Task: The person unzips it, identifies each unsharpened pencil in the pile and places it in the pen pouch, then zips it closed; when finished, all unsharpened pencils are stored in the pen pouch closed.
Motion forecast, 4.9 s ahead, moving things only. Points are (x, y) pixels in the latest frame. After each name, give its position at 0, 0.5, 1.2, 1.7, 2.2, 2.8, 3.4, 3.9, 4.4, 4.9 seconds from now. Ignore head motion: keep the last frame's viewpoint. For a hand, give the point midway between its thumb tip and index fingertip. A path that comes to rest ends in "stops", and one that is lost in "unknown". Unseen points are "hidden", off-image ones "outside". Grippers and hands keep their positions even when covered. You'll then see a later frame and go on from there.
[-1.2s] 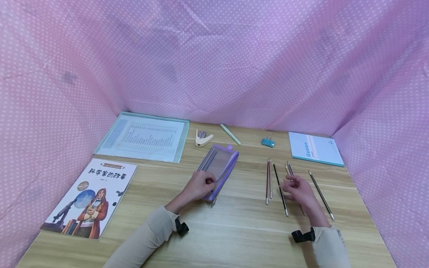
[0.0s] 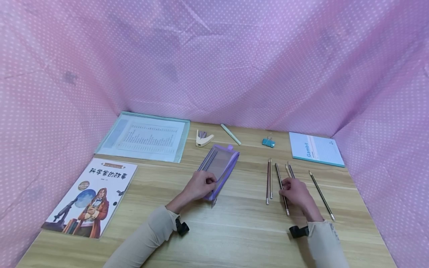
dark striped unsharpened pencil: (282, 189) (283, 185) (283, 179) (279, 178) (268, 177) (250, 178) (235, 179) (228, 178) (226, 176) (225, 175)
right hand: (282, 190) (284, 185) (284, 180) (279, 179) (267, 177) (250, 177) (234, 178) (228, 178) (226, 176) (228, 174)

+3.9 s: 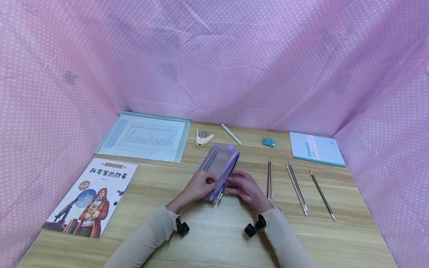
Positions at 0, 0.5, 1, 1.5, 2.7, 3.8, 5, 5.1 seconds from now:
dark striped unsharpened pencil: (228, 178) (227, 176) (225, 175) (224, 173) (221, 168) stops
right hand: (228, 178) (226, 176) (229, 174) (229, 174) (245, 168) (243, 155) (236, 154) (237, 155)

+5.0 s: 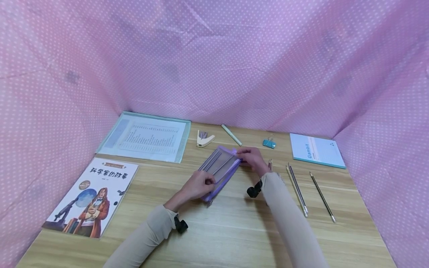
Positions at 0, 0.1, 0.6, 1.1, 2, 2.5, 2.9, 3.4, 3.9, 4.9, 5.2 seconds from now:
left hand: (212, 188) (212, 188) (208, 188) (196, 181) (194, 178) (192, 172) stops
right hand: (236, 155) (237, 156) (241, 159) (245, 161) (250, 168) (252, 173) (252, 174) (247, 172) (208, 189) (190, 193) (189, 193)

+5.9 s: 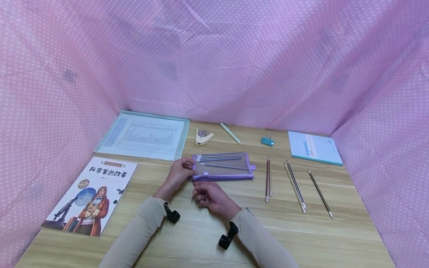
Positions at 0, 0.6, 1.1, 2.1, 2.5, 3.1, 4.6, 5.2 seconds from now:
right hand: (191, 188) (191, 187) (197, 189) (196, 183) (195, 186) (193, 191) (202, 186) (209, 184)

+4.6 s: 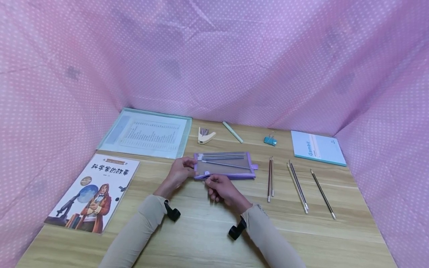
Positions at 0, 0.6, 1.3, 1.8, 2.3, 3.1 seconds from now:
right hand: (204, 185) (211, 183) (221, 181) (227, 180) (235, 179) (248, 179)

